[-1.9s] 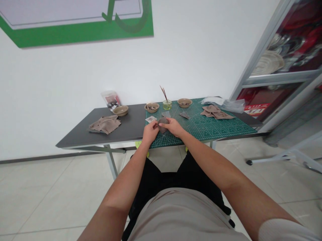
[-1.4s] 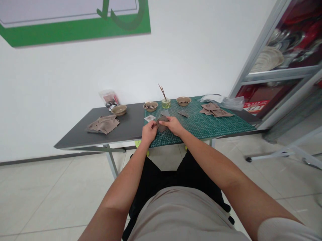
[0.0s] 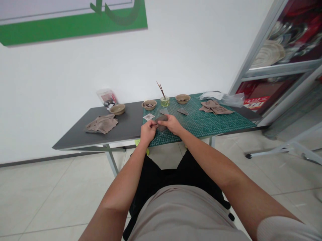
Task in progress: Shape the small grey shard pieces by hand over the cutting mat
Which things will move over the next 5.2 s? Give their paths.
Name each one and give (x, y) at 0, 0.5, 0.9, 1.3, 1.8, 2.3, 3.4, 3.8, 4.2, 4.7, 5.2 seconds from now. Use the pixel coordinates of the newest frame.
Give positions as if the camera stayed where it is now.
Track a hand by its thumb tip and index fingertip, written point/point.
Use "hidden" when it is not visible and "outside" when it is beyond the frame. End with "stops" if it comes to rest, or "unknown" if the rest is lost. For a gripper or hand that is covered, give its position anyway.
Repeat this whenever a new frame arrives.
brown-grey sandpaper piece: (162, 121) (161, 121) (160, 121) (164, 119) (163, 117) (163, 118) (165, 116) (165, 115) (165, 117) stops
left hand: (155, 126)/(155, 128) (155, 126)/(155, 128) (156, 125)/(155, 127) (155, 122)/(152, 123) (158, 124)/(158, 123) (158, 125)/(157, 126) (159, 125)/(158, 125) (156, 123)/(155, 120) (156, 123)/(158, 122) (155, 125)/(157, 125) (155, 125)/(157, 126)

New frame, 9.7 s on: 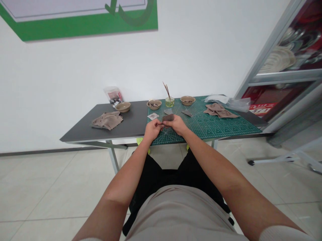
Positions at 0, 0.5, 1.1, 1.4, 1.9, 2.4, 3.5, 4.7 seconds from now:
brown-grey sandpaper piece: (168, 119) (167, 118) (167, 119) (167, 119) (168, 119) (168, 118) (167, 119) (166, 126)

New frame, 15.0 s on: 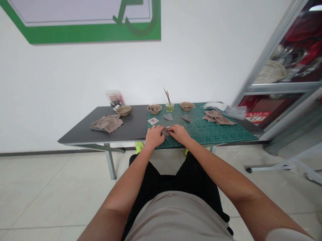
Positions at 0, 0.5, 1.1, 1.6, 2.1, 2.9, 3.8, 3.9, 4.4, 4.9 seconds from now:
brown-grey sandpaper piece: (166, 131) (168, 129) (171, 124) (175, 123) (175, 119) (174, 123) (185, 117) stops
small dark brown workpiece: hidden (162, 131) (156, 127) (157, 127) (157, 127) (157, 129) (158, 130) (157, 130) (156, 128) (157, 127)
light grey sandpaper piece: (169, 117) (169, 117) (169, 117) (169, 117) (169, 117) (169, 117) (167, 115) (167, 115) (162, 122) (165, 122)
left hand: (163, 132)/(165, 129) (165, 131)/(164, 129) (157, 127)/(159, 125) (159, 128)/(159, 126) (159, 129)/(160, 127) (160, 130)/(160, 128) (160, 130)/(159, 128) (160, 129)/(159, 128) (158, 128)/(158, 126) (160, 128)/(160, 126)
right hand: (168, 132)/(165, 132) (167, 133)/(166, 126) (170, 127)/(172, 124) (175, 124)/(176, 124) (176, 122)/(174, 119) (170, 125)/(170, 117) (165, 119)/(166, 121) (165, 117)/(166, 120) (168, 117)/(167, 117) (171, 119)/(170, 119)

